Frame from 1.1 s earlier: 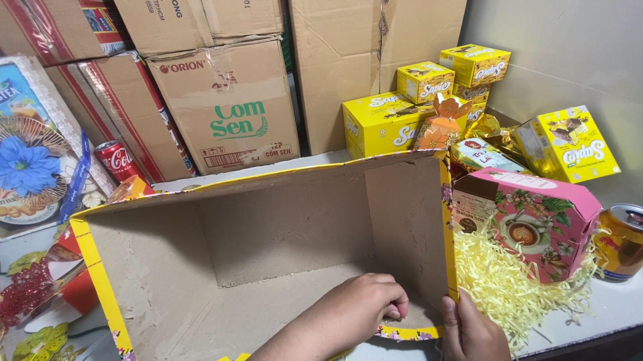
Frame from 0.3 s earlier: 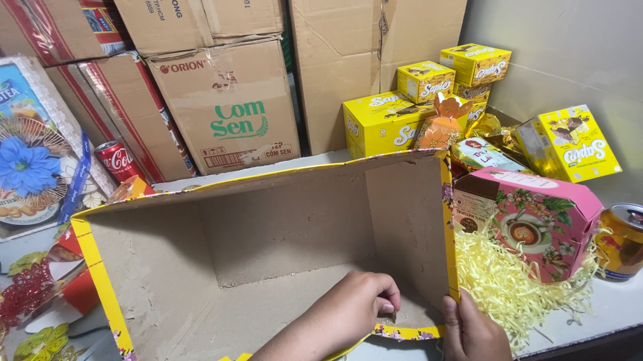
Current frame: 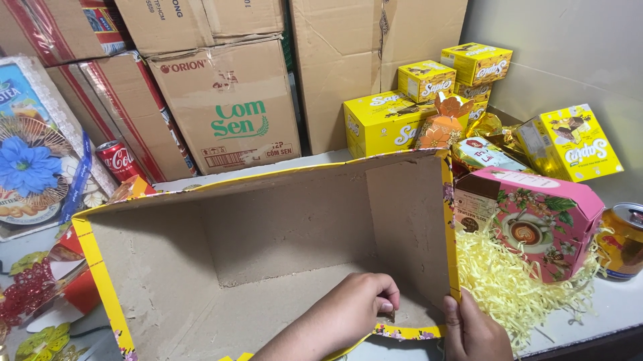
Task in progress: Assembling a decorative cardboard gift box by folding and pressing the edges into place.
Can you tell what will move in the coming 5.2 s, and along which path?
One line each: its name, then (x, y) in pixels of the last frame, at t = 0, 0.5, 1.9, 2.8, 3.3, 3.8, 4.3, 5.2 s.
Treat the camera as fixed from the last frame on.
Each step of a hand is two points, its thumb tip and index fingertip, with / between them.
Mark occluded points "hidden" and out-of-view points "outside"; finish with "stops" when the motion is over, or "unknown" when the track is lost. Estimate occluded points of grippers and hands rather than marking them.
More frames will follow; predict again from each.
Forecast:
small strip of tape: (391, 316) (382, 310) (359, 308) (383, 307) hidden hidden hidden hidden
left hand: (384, 304)/(394, 313) (379, 292)/(387, 301) (364, 284)/(372, 292) (387, 289)/(387, 287) (353, 287)/(356, 291) (319, 332)/(322, 336) (323, 333)/(320, 343) (317, 321)/(316, 321)

